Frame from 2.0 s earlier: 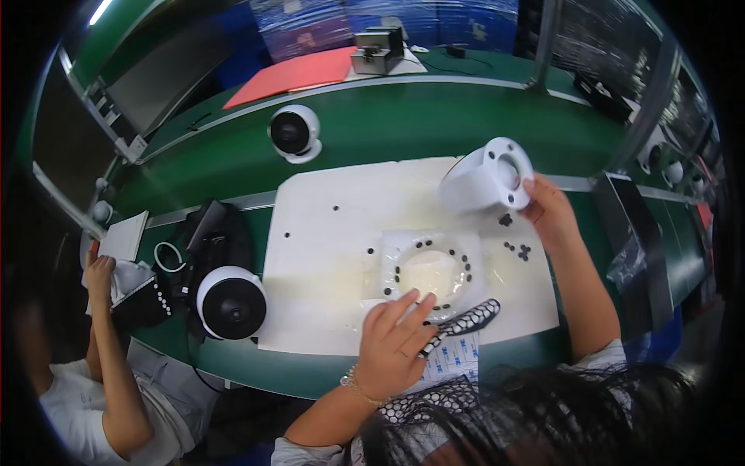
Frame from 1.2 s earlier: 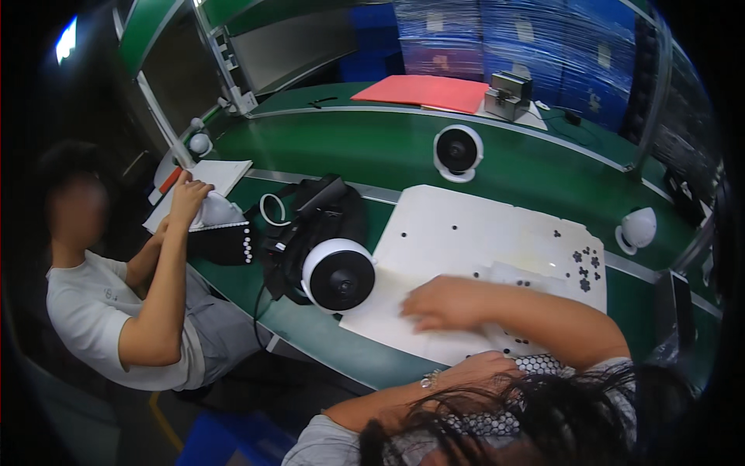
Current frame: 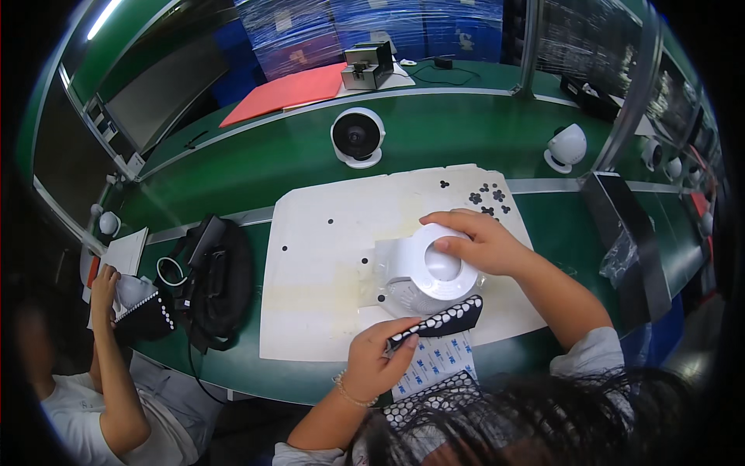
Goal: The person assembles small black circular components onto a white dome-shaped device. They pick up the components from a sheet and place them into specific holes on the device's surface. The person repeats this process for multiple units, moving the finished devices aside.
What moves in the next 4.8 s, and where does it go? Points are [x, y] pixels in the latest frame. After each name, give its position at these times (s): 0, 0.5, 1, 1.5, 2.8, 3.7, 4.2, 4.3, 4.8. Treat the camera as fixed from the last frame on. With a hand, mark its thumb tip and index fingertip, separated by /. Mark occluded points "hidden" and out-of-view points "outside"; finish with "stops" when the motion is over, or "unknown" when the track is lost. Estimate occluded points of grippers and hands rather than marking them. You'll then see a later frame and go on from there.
left hand: [414, 339]/[414, 320] [405, 330]/[397, 317] [421, 330]/[416, 320] [409, 332]/[403, 323] [416, 344]/[425, 325] [415, 344]/[425, 325] [416, 342]/[426, 322] stops
right hand: [439, 245]/[424, 223] [463, 320]/[459, 284] [461, 323]/[456, 312] [465, 315]/[461, 280] [474, 251]/[474, 196] [472, 256]/[477, 217] [441, 255]/[440, 202] [441, 256]/[440, 207] [451, 304]/[450, 300]

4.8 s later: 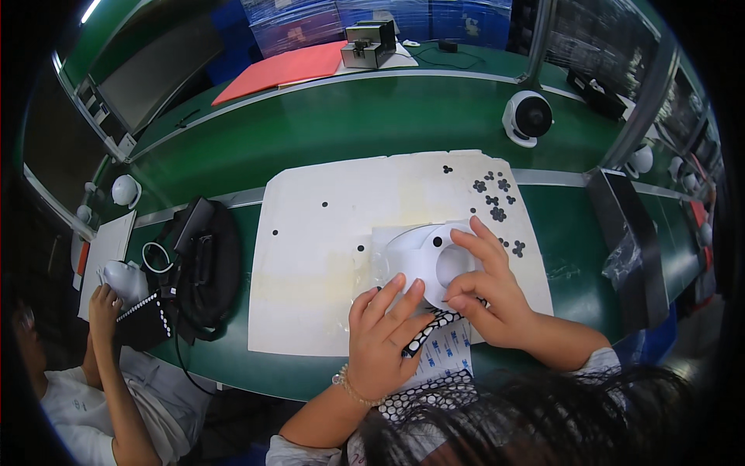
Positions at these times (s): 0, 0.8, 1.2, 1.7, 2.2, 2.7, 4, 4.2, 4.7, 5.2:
white dome-shaped device with black face: [431, 263] [427, 265] [432, 264] [435, 263] [438, 261] [440, 259] [434, 264] [452, 201] [505, 120] [605, 148]
sheet of black adhesive dots: [440, 349] [441, 352] [437, 352] [436, 360] [439, 353] [439, 353] [440, 349] [427, 335] [416, 304] [408, 328]
left hand: [416, 334]/[426, 317] [418, 330]/[424, 318] [421, 329]/[427, 317] [420, 332]/[423, 321] [419, 329]/[420, 318] [420, 327]/[419, 317] [422, 324]/[420, 314] [415, 307]/[409, 290] [399, 269]/[397, 262] [383, 268]/[380, 263]
right hand: [453, 303]/[452, 299] [449, 299]/[446, 293] [451, 329]/[442, 292] [443, 347]/[436, 322] [475, 288]/[474, 282] unknown

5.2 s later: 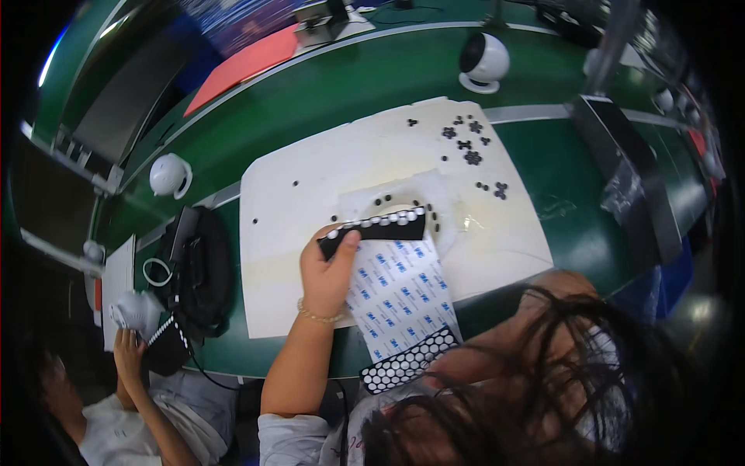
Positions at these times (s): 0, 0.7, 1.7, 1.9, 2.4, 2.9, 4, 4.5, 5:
left hand: [357, 236]/[355, 231] [351, 235]/[350, 231] [344, 240]/[344, 236] [348, 235]/[349, 232] [345, 235]/[347, 234] [344, 238]/[344, 237] [360, 249]/[358, 231] [372, 262]/[370, 270] [371, 263]/[368, 254]
right hand: [468, 359]/[434, 346] [510, 350]/[495, 328] [494, 360]/[480, 337] [497, 360]/[483, 337] [484, 368]/[469, 346] [477, 367]/[461, 345] [404, 258]/[396, 205] [418, 245]/[412, 210] [418, 242]/[407, 199]

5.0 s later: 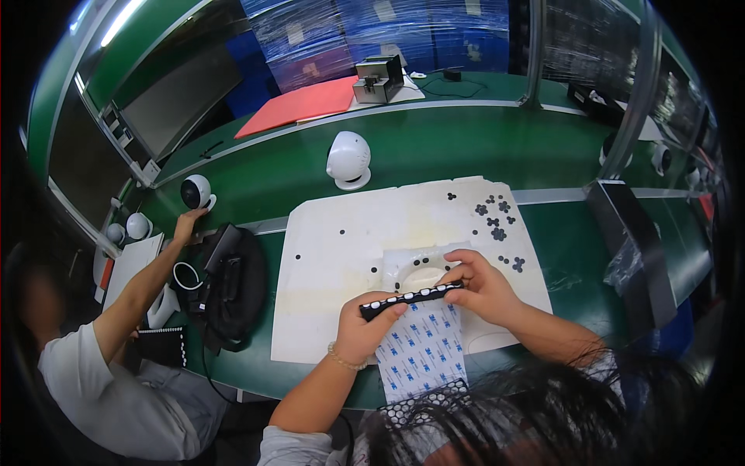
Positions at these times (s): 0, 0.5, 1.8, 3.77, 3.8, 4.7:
white dome-shaped device with black face: [348, 160] [348, 160] [430, 238] [435, 274] [435, 274] [439, 279]
sheet of black adhesive dots: [419, 340] [419, 340] [438, 353] [422, 349] [422, 349] [442, 350]
left hand: [404, 309]/[402, 302] [403, 309]/[401, 302] [430, 351]/[436, 336] [409, 329]/[401, 336] [410, 330]/[401, 337] [424, 360]/[430, 340]
right hand: [448, 296]/[444, 260] [452, 291]/[446, 267] [475, 207]/[464, 205] [462, 316]/[457, 302] [453, 320]/[447, 307] [464, 254]/[462, 194]

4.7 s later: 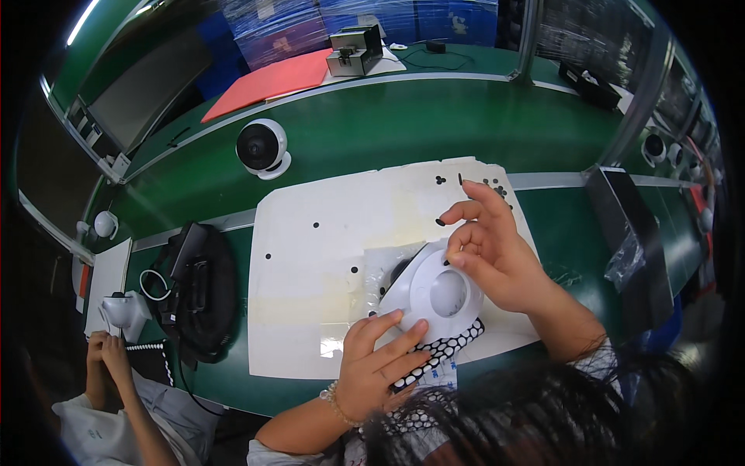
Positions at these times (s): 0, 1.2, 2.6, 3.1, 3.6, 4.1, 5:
sheet of black adhesive dots: [435, 363] [438, 366] [433, 371] [429, 374] [430, 375] stops
right hand: [461, 259]/[460, 187] [452, 262]/[454, 180] [443, 303]/[429, 290] [462, 324]/[464, 320] unknown

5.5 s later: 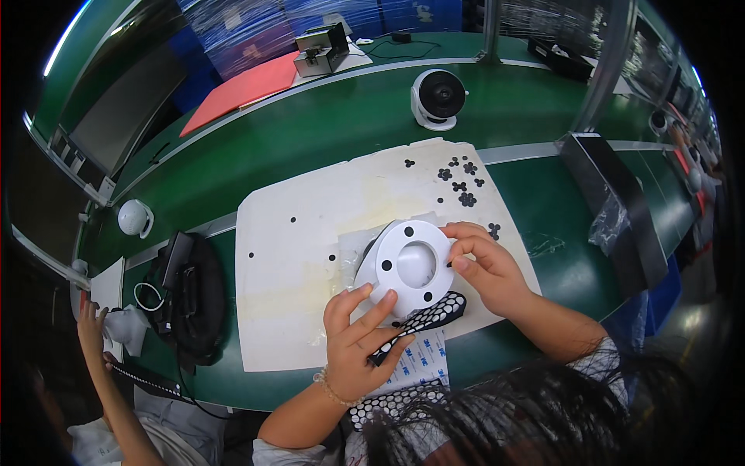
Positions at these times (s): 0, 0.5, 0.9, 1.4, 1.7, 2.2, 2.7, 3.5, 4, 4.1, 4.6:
white dome-shaped device with black face: [405, 266] [407, 266] [409, 267] [407, 268] [406, 268] [409, 265] [411, 267] [440, 102] [448, 101] stops
sheet of black adhesive dots: [417, 349] [417, 349] [417, 350] [417, 350] [418, 352] [420, 350] [421, 352] [417, 333] [394, 336] stops
left hand: [407, 340]/[394, 336] [407, 338]/[395, 336] [405, 338]/[395, 334] [406, 339]/[396, 336] [406, 340]/[398, 336] [408, 341]/[399, 337] [409, 341]/[402, 336] [413, 335]/[407, 325] [378, 304]/[376, 301] stops
right hand: [456, 264]/[447, 261] [452, 268]/[446, 263] [464, 251]/[448, 239] [446, 260]/[436, 263] [447, 260]/[438, 263] [450, 261]/[436, 259] [450, 237]/[428, 226] [439, 136]/[441, 134] [428, 281]/[418, 248] [415, 307]/[405, 269] [417, 287]/[411, 274]

